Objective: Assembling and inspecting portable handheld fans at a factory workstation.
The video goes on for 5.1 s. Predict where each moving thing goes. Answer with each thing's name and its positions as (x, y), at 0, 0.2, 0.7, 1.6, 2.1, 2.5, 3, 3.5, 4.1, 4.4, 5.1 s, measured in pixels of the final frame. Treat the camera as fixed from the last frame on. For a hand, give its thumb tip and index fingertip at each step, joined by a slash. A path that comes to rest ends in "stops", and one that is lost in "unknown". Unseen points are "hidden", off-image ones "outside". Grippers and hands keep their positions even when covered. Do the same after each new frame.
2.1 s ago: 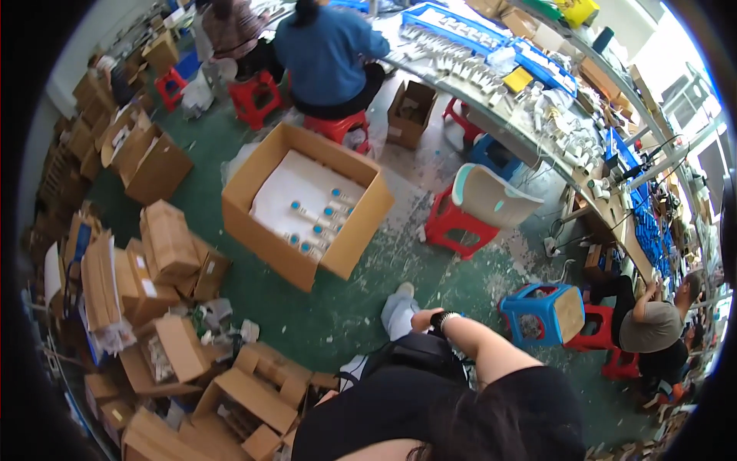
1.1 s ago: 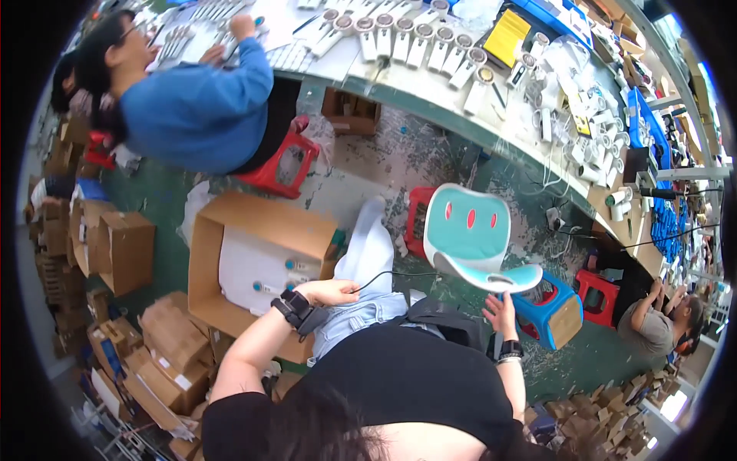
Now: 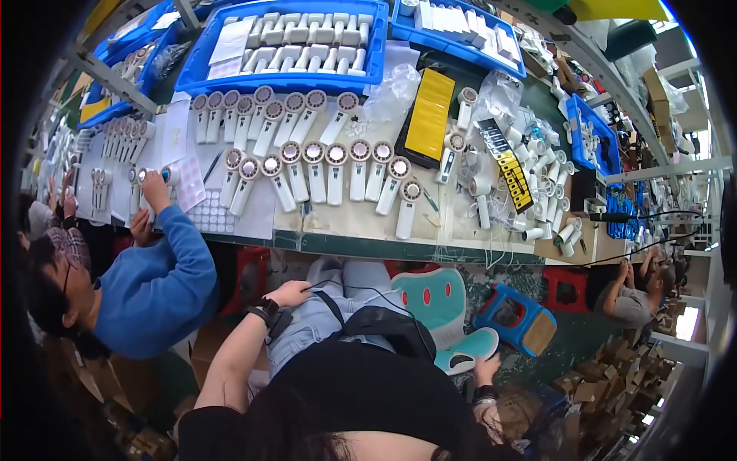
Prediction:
teal and white chair seat with backrest: (443, 320) (447, 306) hidden hidden hidden hidden hidden hidden hidden hidden hidden
white handheld fan: (408, 209) (408, 209) (408, 209) (408, 209) (405, 212) (412, 221) (402, 247) (404, 257) (406, 257) (407, 252) (422, 256)
left hand: (310, 295)/(311, 291) (321, 289)/(320, 287) (355, 295)/(359, 298) (386, 283)/(384, 275) (396, 252)/(390, 238) (416, 226)/(407, 214) (416, 252)/(410, 241) (412, 266)/(409, 257) (412, 262)/(412, 253) (412, 259)/(412, 252) (428, 262)/(427, 254)
right hand: (479, 355)/(493, 349) (497, 294)/(511, 283) (417, 192)/(406, 174) (421, 203)/(410, 182) (414, 198)/(406, 182) (426, 215)/(417, 197) (451, 186)/(449, 168) (413, 154)/(419, 134) (429, 136)/(426, 131) (452, 141)/(451, 122) (514, 159)/(516, 140)

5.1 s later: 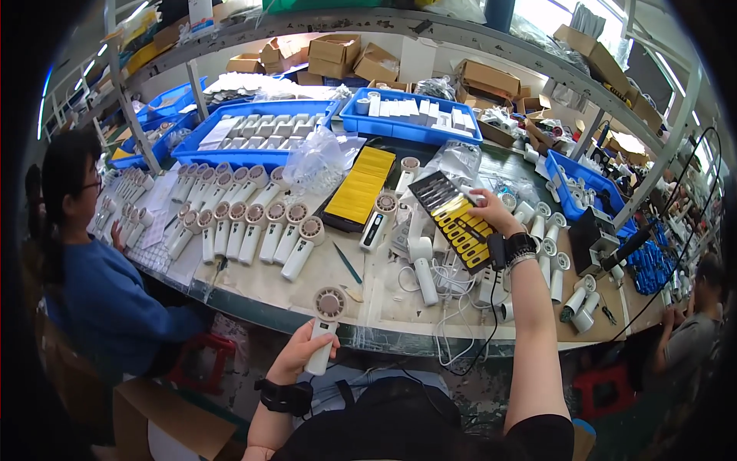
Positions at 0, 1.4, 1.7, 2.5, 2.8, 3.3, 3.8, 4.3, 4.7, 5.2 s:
white handheld fan: (325, 327) (334, 269) (337, 253) (338, 253) (324, 263) (322, 279) (322, 284) (310, 286) (313, 279) (317, 282)
black and yellow sticker sheet: (455, 219) (343, 221) (343, 219) (341, 233) stops
black faceplate sticker: hidden hidden hidden (365, 243) (362, 256) (375, 285) (358, 307) (396, 301) (348, 303) (333, 305)
left hand: (332, 336)/(336, 329) (346, 281)/(343, 266) (350, 263)/(346, 248) (351, 260)/(345, 247) (340, 271)/(334, 256) (323, 282)/(334, 270) (318, 288)/(332, 273) (283, 289)/(324, 276) (306, 287)/(325, 267) (318, 296)/(327, 268)
right hand: (469, 213)/(470, 195) (365, 254)/(368, 235) (369, 257)/(367, 235) (377, 245)/(377, 240) (386, 255)/(384, 244) (384, 303)/(377, 286) (372, 327)/(366, 307) (388, 339)/(393, 314) (360, 328)/(357, 308) (344, 328)/(337, 310)

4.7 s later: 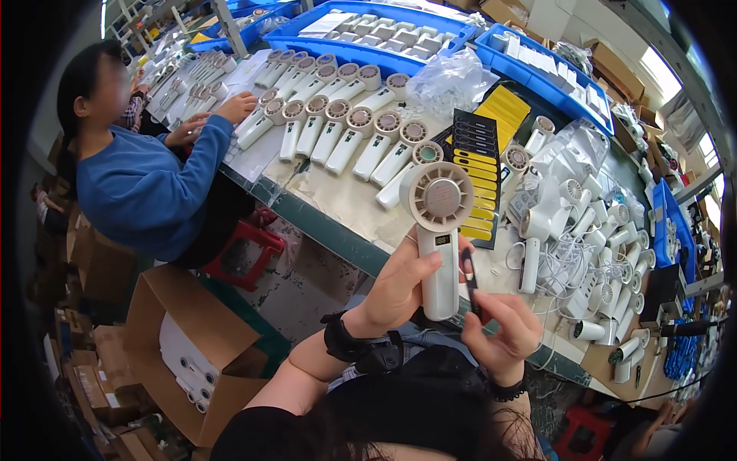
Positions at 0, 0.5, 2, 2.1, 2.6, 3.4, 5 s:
white handheld fan: (439, 235) (439, 237) (433, 243) (429, 239) (423, 234) stops
black faceplate sticker: (470, 280) (450, 276) (445, 283) (441, 282) (434, 272) (426, 270) hidden
left hand: (434, 249)/(456, 222) (441, 263)/(454, 221) (441, 251)/(447, 224) (439, 241)/(446, 221) (427, 234)/(439, 220) (420, 232)/(437, 219) (414, 242)/(441, 218)
right hand: (470, 313)/(481, 293) (451, 306)/(458, 287) (438, 300)/(445, 284) (435, 294)/(441, 275) (434, 306)/(441, 277) (425, 311)/(432, 289) unknown

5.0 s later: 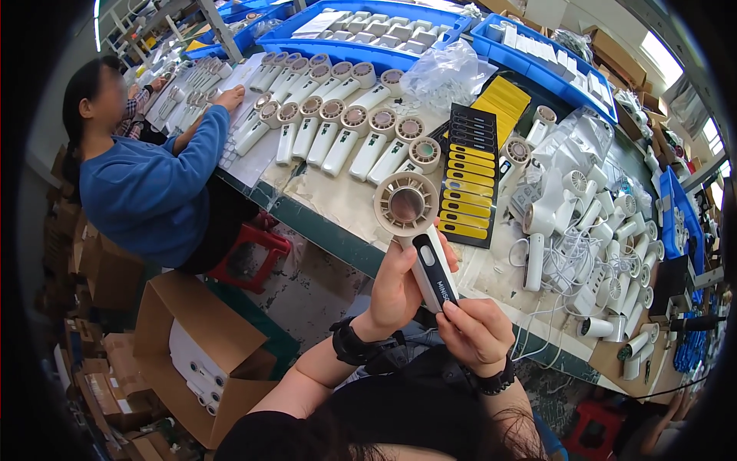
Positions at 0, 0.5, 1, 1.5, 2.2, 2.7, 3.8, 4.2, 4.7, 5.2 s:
left hand: (406, 245)/(436, 219) (414, 244)/(435, 218) (413, 246)/(429, 218) (422, 243)/(428, 215) (430, 255)/(437, 220) (428, 252)/(440, 224) (426, 247)/(438, 230) (424, 244)/(437, 230) (418, 242)/(433, 232) (419, 240)/(434, 231)

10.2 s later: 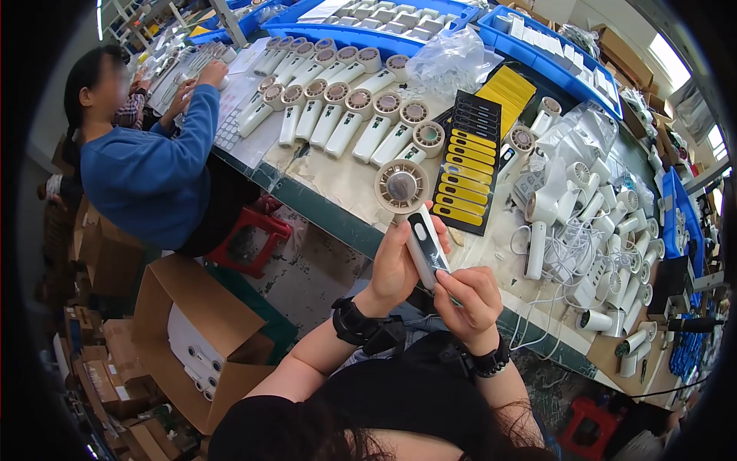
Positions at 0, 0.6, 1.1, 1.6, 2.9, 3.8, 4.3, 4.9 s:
white handheld fan: (416, 220) (417, 218) (416, 220) (416, 221) (419, 222) (420, 222) (419, 218) (414, 238)

